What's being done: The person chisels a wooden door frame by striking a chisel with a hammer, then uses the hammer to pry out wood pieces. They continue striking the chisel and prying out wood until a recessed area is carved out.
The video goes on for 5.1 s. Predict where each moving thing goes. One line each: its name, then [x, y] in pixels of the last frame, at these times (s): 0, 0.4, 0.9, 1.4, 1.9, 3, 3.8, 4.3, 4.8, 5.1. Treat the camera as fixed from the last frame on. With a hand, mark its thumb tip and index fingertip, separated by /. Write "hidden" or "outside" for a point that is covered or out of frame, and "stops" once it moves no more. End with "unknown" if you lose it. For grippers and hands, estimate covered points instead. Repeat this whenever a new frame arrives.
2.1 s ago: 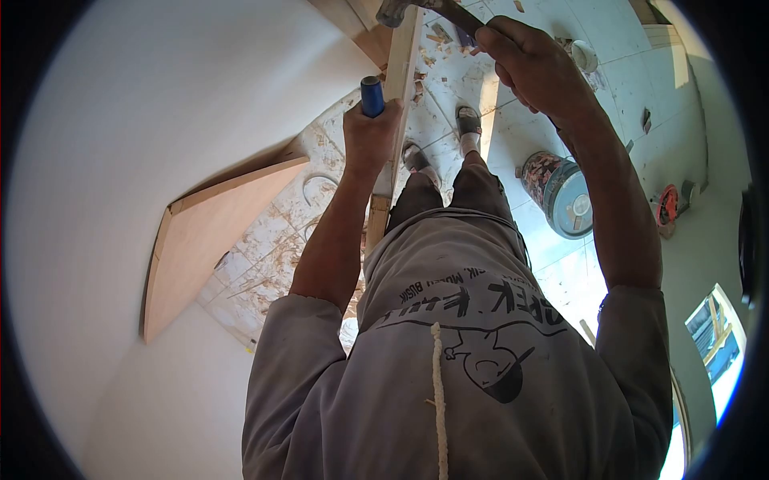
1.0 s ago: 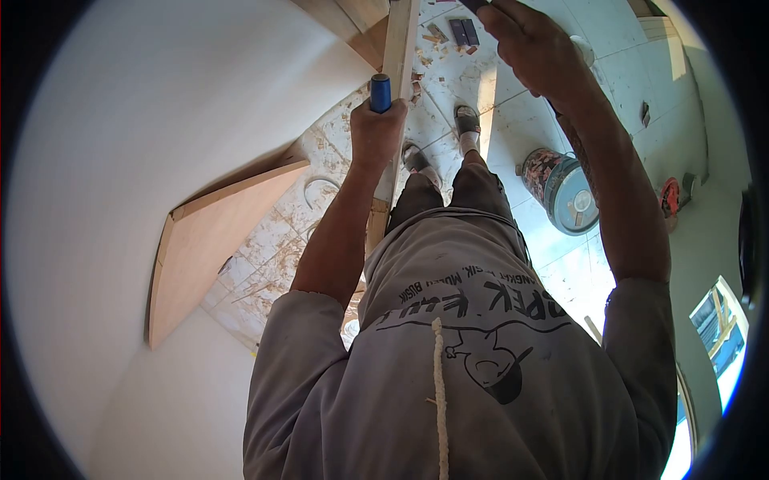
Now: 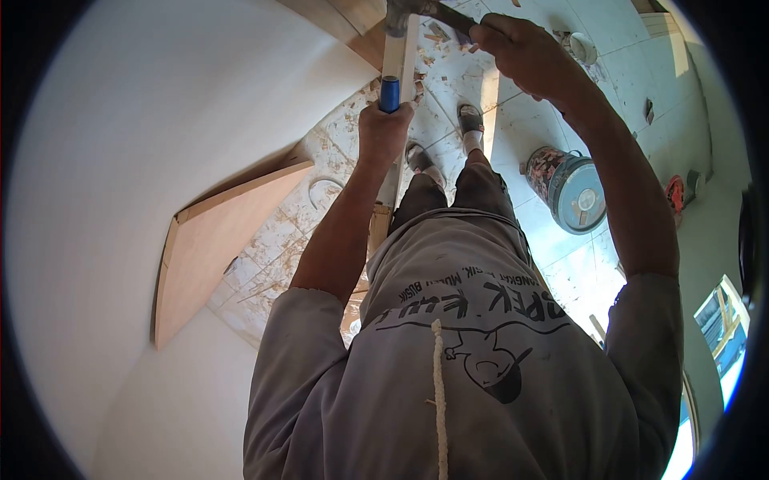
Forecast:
claw hammer: [447, 14] [462, 6] [442, 56] [479, 5] [459, 7] [488, 8] [448, 64] [455, 29] [444, 65] [473, 65]
blue-handled chisel: [389, 102] [388, 108] [390, 106] [385, 104] [378, 108] [385, 115] [395, 113] [392, 112] [380, 132] [327, 228]
left hand: [406, 107]/[398, 123] [407, 109]/[398, 127] [408, 109]/[400, 125] [404, 111]/[398, 126] [404, 109]/[394, 127] [406, 118]/[398, 136] [414, 117]/[404, 133] [413, 118]/[403, 135] [406, 132]/[394, 152] [336, 195]/[334, 215]
right hand: [474, 27]/[479, 40] [472, 25]/[473, 31] [473, 52]/[478, 58] [476, 31]/[478, 45] [485, 26]/[485, 44] [487, 38]/[487, 41] [472, 58]/[481, 68] [467, 67]/[476, 69] [465, 80]/[474, 89] [493, 85]/[497, 97]

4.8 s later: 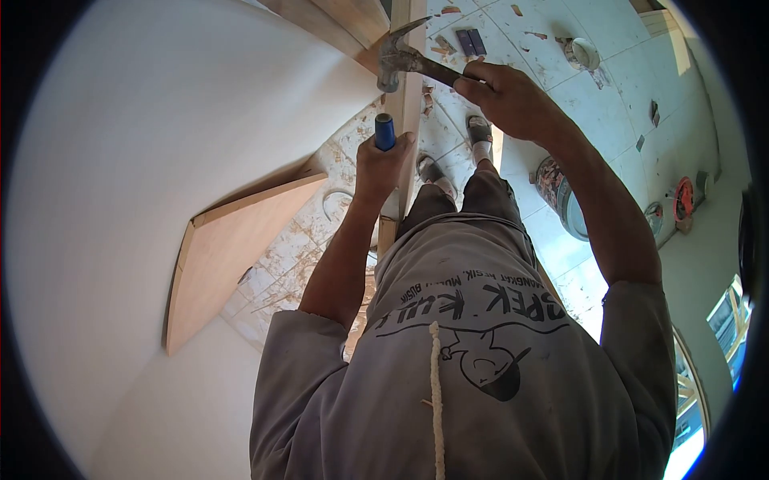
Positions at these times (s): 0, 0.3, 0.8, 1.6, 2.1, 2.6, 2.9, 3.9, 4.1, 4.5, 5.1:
claw hammer: [437, 72] [466, 71] [478, 91] [454, 133] [444, 138] [435, 140] [435, 139] [242, 278] [311, 272] [329, 275] [317, 313]
blue-handled chisel: [384, 138] [334, 226] [326, 205] [325, 221] [327, 228] [323, 226] [326, 223] [327, 233] [335, 231] [339, 238] [342, 241]
left hand: [409, 138]/[398, 157] [343, 195]/[341, 215] [319, 169]/[325, 195] [332, 189]/[333, 220] [334, 197]/[340, 224] [334, 198]/[338, 224] [338, 195]/[345, 221] [345, 207]/[348, 230] [351, 208]/[356, 229] [355, 215]/[360, 233] [367, 227]/[364, 221]
right hand: [456, 84]/[467, 93] [485, 88]/[492, 100] [498, 114]/[504, 122] [478, 161]/[489, 160] [469, 168]/[483, 170] [460, 169]/[475, 168] [460, 169]/[475, 167] [290, 321]/[316, 281] [346, 283]/[361, 259] [359, 292]/[381, 270] [360, 353]/[379, 321]

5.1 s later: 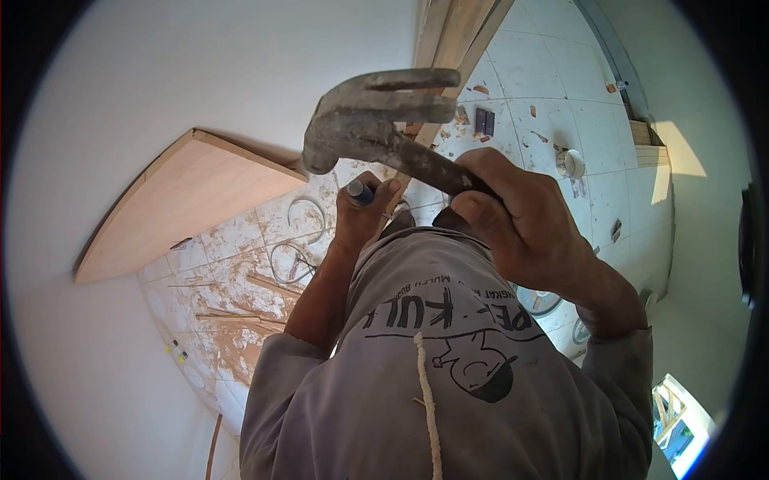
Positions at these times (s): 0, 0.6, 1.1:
claw hammer: [418, 161] [448, 153] [469, 164]
blue-handled chisel: [361, 194] [365, 201] [393, 209]
left hand: [391, 190]/[389, 185] [411, 198]/[393, 211] [422, 201]/[404, 212]
right hand: [453, 206]/[465, 194] [479, 197]/[482, 179] [494, 213]/[494, 192]

